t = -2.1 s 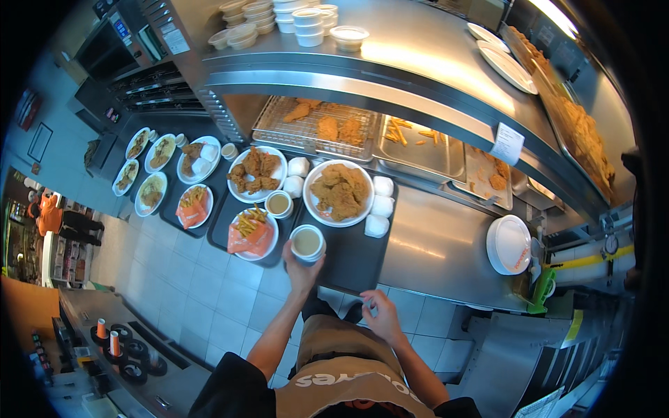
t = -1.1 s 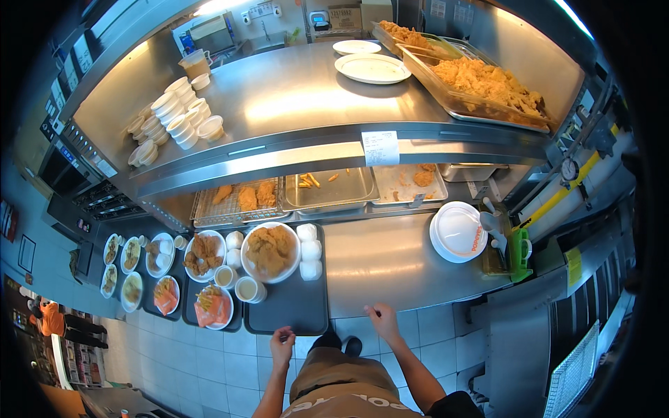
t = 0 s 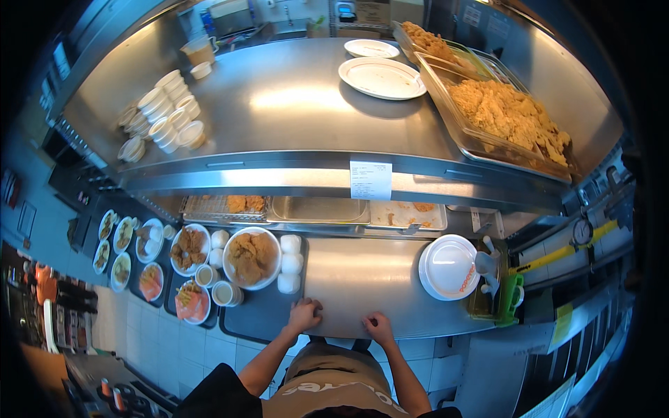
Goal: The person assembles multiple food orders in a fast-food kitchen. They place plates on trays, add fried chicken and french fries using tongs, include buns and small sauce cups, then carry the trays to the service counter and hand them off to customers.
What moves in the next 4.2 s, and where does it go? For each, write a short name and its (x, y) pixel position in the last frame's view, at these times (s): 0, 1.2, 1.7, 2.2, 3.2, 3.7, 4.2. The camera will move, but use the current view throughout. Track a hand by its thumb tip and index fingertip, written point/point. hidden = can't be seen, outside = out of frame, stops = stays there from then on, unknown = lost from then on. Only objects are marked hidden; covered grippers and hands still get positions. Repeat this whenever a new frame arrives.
left hand: (319, 317)/(319, 309) (324, 305)/(322, 296) (321, 322)/(322, 315) (237, 353)/(236, 350) (196, 405)/(199, 405) (132, 364)/(135, 363) (127, 333)/(135, 338)
right hand: (367, 317)/(369, 320) (405, 306)/(406, 305) (405, 304)/(408, 304) (274, 359)/(272, 358) (174, 287)/(174, 282) (160, 301)/(160, 297) (133, 358)/(130, 350)

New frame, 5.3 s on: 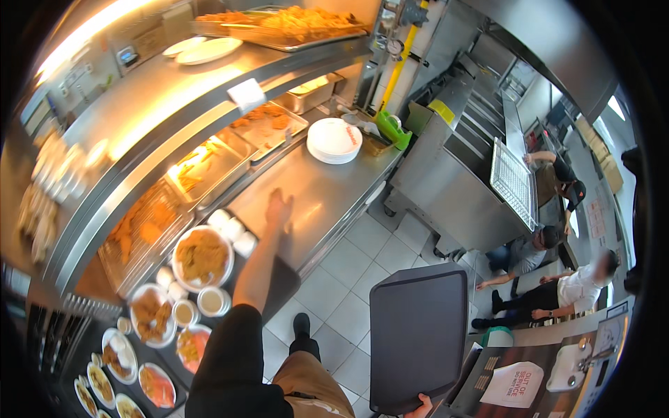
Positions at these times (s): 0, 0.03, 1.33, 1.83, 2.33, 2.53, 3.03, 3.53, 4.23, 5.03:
empty dark brown tray: (418, 336) (421, 328) (355, 251) (305, 264) (305, 264) (305, 264) (305, 264) (305, 264) (305, 264) hidden
tray with two spaghetti plates and receipt: (86, 397) (86, 397) (86, 397) (86, 397) (86, 397) (86, 397) outside outside outside outside
tray with two spaghetti plates: (102, 389) (102, 389) (102, 389) (102, 389) (102, 389) (102, 389) (154, 416) (150, 415) outside (163, 401)
left hand: (297, 203)/(283, 195) (294, 193)/(278, 183) (337, 394)/(330, 390) outside outside outside outside outside outside outside
right hand: (418, 396)/(422, 382) (422, 392)/(425, 378) (390, 231)/(380, 231) (290, 404)/(295, 401) outside outside outside outside outside outside

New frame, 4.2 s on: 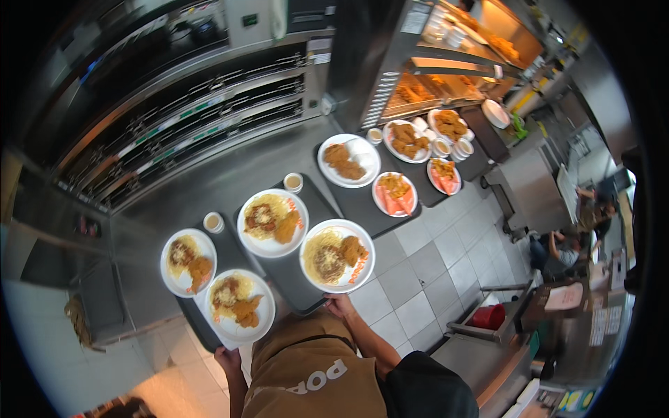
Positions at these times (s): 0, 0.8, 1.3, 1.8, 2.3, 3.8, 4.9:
tray with two spaghetti plates and receipt: (214, 286) (218, 302) (208, 301) (190, 260) (203, 229) (215, 265) (168, 233)
tray with two spaghetti plates: (301, 245) (303, 225) (284, 216) (232, 214) (225, 201) (232, 183) (202, 161)
left hand: (223, 347)/(222, 331) (267, 366)/(261, 352) (274, 364)/(263, 354) (270, 336)/(252, 332) (282, 310)/(260, 310) (282, 331)/(268, 324) (200, 289)/(197, 288)
right hand: (325, 294)/(325, 286) (361, 254)/(353, 243) (327, 238)/(318, 232) (285, 220)/(273, 218) (275, 208)/(262, 207) (278, 201)/(266, 193) (240, 178)/(240, 178)

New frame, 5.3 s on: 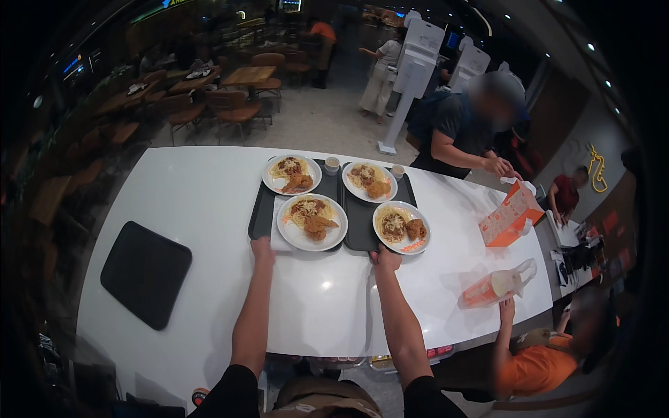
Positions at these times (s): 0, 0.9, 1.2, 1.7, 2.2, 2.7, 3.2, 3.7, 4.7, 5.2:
empty dark gray tray: (146, 274) (163, 286) (293, 315) outside hidden hidden hidden hidden hidden hidden
left hand: (267, 236)/(267, 234) (210, 296)/(196, 291) (324, 363)/(315, 355) outside unknown
right hand: (381, 244)/(385, 244) (349, 357)/(347, 368) (356, 397)/(361, 389) outside unknown

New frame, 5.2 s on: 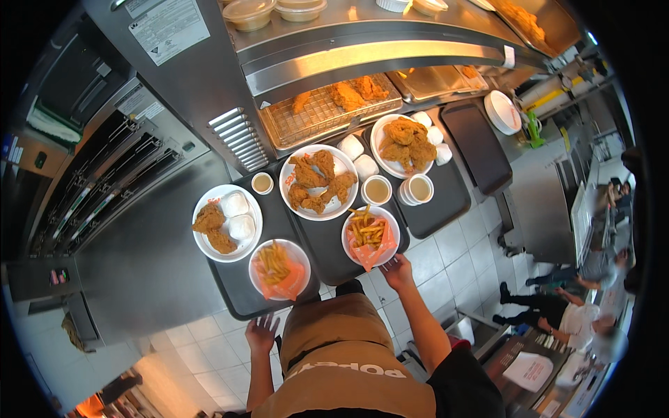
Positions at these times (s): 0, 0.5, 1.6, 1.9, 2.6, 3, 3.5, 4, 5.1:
tray with chicken-and-rice plate, fries and small gravy cup: (256, 249) (256, 246) (249, 272) (239, 288) (197, 368) (156, 380) outside outside outside
tray with fried chicken plate, fries, wrapped rice and large gravy cup: (341, 211) (346, 209) (346, 231) (340, 235) (235, 251) (153, 261) (92, 347) (91, 389) (91, 394)
left hand: (251, 320)/(258, 314) (264, 307)/(260, 298) (268, 325)/(260, 309) (271, 336)/(260, 323) (261, 387)/(243, 380) (218, 396)/(205, 389) outside outside outside
right hand: (396, 254)/(391, 252) (388, 245)/(379, 239) (402, 263)/(391, 248) (405, 255)/(391, 241) (328, 239)/(307, 226) (214, 236)/(202, 228) (97, 317)/(98, 314) (84, 370)/(85, 367) (86, 382)/(87, 381)

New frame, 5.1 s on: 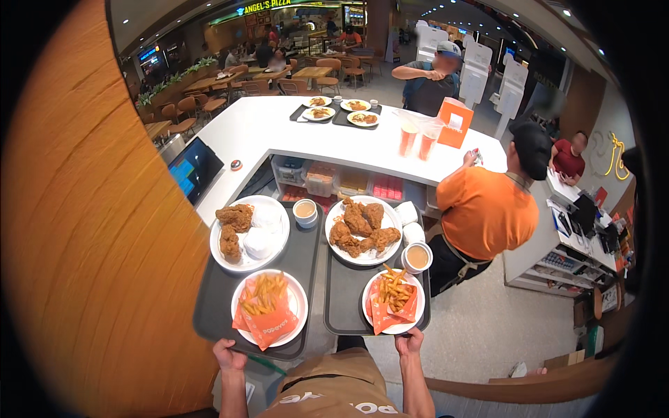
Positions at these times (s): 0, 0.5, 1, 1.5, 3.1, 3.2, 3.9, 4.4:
tray with chicken-and-rice plate, fries and small gravy cup: (261, 277) (274, 204) (283, 169) (289, 152) hidden hidden hidden hidden
tray with fried chicken plate, fries, wrapped rice and large gravy cup: (377, 266) (364, 209) (355, 181) (345, 168) hidden hidden hidden hidden
left hand: (230, 342)/(236, 321) (255, 249)/(257, 239) (261, 198)/(265, 193) (267, 176)/(271, 173) (421, 371)/(419, 367) (424, 379)/(422, 374) outside unknown
right hand: (407, 329)/(405, 309) (389, 255)/(387, 243) (369, 215)/(370, 208) (360, 194)/(359, 191) (334, 405)/(334, 406) (330, 408)/(329, 408) outside unknown

